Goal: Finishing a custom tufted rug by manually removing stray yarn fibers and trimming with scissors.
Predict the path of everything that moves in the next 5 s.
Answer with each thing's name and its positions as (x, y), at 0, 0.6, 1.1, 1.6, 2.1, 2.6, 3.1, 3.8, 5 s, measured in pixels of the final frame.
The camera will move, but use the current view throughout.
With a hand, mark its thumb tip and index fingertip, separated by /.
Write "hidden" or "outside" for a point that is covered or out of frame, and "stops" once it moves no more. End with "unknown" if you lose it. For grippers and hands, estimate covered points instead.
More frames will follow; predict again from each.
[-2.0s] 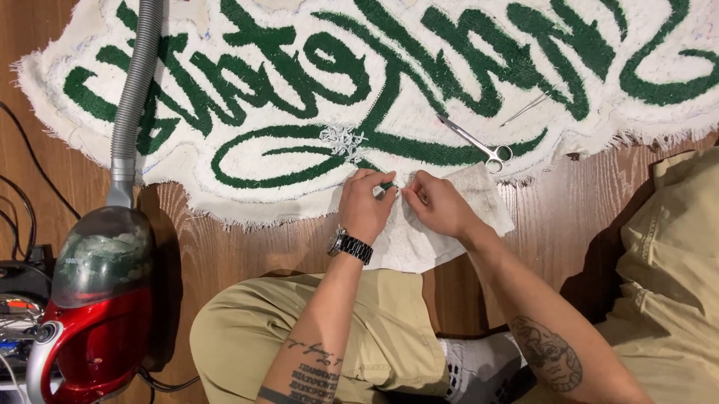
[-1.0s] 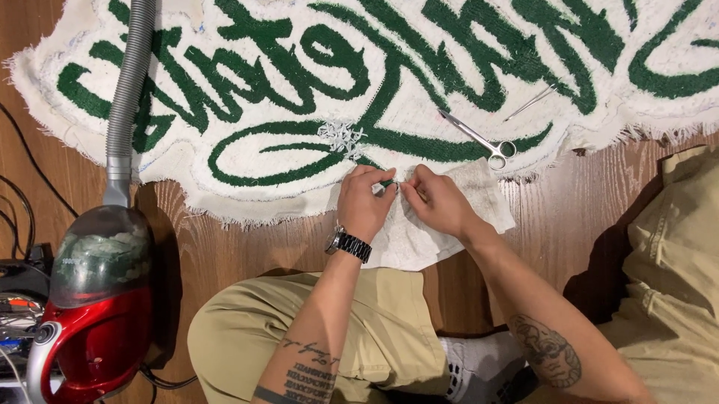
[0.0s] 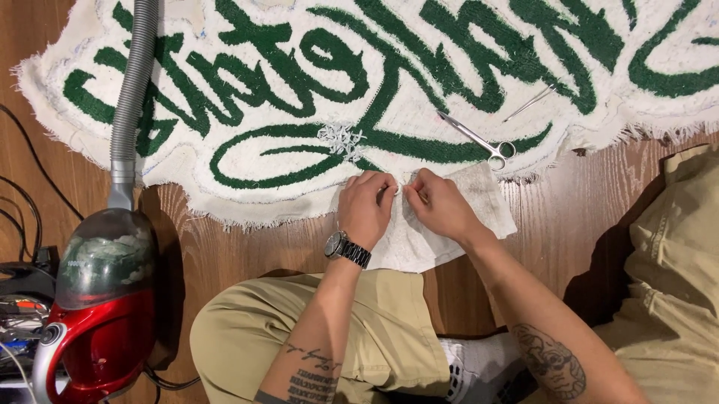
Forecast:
thin metal needle: (404, 184) (409, 183) (416, 188) (420, 196) (424, 198) (426, 196) (409, 187) (403, 187) (403, 186)
short white yarn strand: hidden hidden hidden (350, 137) (353, 141) (389, 202) (385, 203) (397, 187) (397, 186)
left hand: (393, 188)/(394, 190) (390, 183)/(393, 182) (368, 173)/(371, 174) (341, 152)/(345, 139) (345, 149)/(348, 138) (394, 210)/(385, 201) (377, 215)/(377, 208) (394, 195)/(393, 174) (391, 192)/(395, 176)
right hand: (409, 191)/(414, 197) (415, 192)/(420, 201) (420, 195)/(425, 203) (420, 200)/(425, 208) (419, 208)/(425, 214) (429, 202)/(433, 209) (414, 192)/(416, 196) (406, 196)/(412, 199) (404, 195)/(409, 201)

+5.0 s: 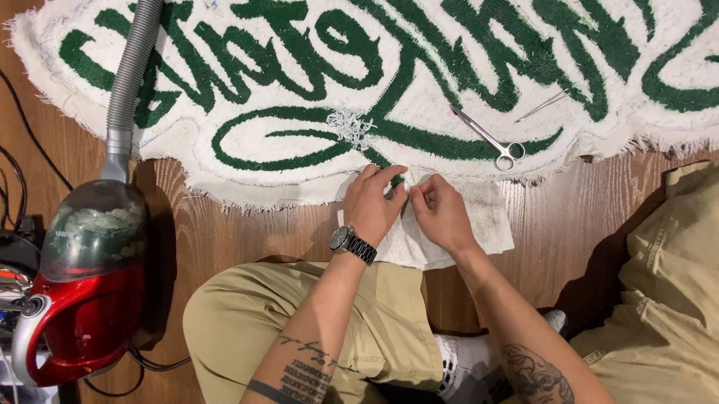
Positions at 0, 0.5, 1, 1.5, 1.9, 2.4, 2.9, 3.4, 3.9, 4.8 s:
left hand: (400, 188)/(405, 172) (399, 187)/(403, 171) (402, 180)/(400, 180) (402, 187)/(400, 184) (399, 192)/(401, 185) (394, 183)/(397, 156) (397, 183)/(425, 146) (396, 181)/(412, 144) (402, 181)/(411, 155) (365, 139)/(362, 125)

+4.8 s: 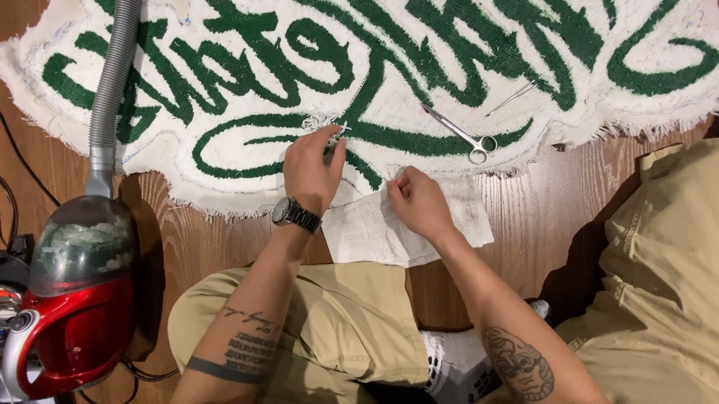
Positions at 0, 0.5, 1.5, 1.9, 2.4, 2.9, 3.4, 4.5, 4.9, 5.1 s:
left hand: (341, 141)/(339, 128) (379, 186)/(378, 162) (378, 184)/(380, 159) (378, 184)/(379, 159) (378, 184)/(378, 160) (380, 184)/(378, 160) (380, 185)/(378, 165) (384, 174)/(380, 176) stops

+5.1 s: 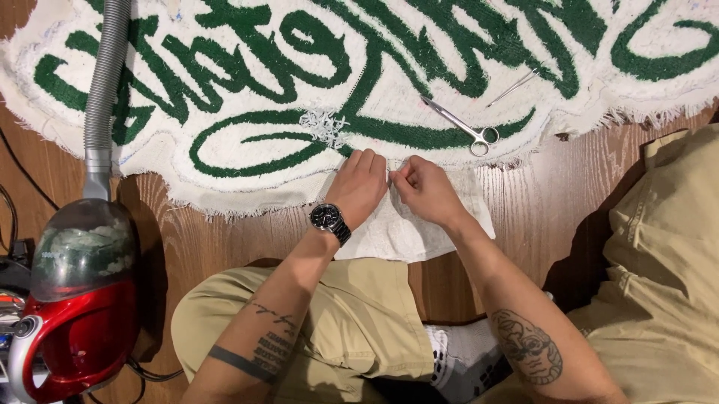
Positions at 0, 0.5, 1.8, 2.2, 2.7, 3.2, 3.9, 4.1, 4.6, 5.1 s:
left hand: (382, 172)/(377, 170) (364, 161)/(362, 162) (384, 187)/(379, 163) (386, 188)/(378, 160) (384, 190)/(378, 160) (384, 190)/(380, 159) (388, 192)/(381, 160) (387, 190)/(381, 159) (386, 191)/(381, 158) (383, 195)/(383, 158)

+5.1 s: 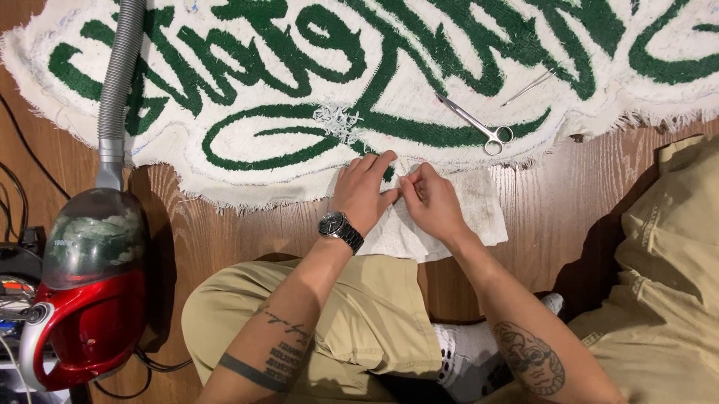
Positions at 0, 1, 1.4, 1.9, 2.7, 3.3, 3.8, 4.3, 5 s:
left hand: (394, 194)/(395, 156) (395, 192)/(393, 156) (397, 189)/(390, 170) (398, 190)/(392, 174) (398, 192)/(394, 177) (399, 192)/(392, 180) (399, 193)/(393, 180) stops

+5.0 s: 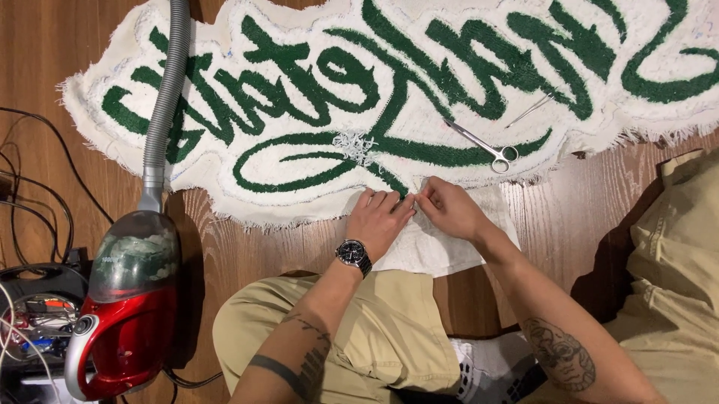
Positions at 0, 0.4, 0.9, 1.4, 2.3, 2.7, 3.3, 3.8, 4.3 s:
short white yarn strand: hidden hidden hidden hidden hidden (376, 170) (405, 193) stops
left hand: (413, 208)/(410, 195) (413, 208)/(410, 196) (413, 208)/(409, 198) (410, 196)/(405, 189) (388, 179)/(386, 182) (378, 174)/(377, 163) (398, 194)/(398, 184) (407, 202)/(400, 184) (404, 202)/(401, 184)

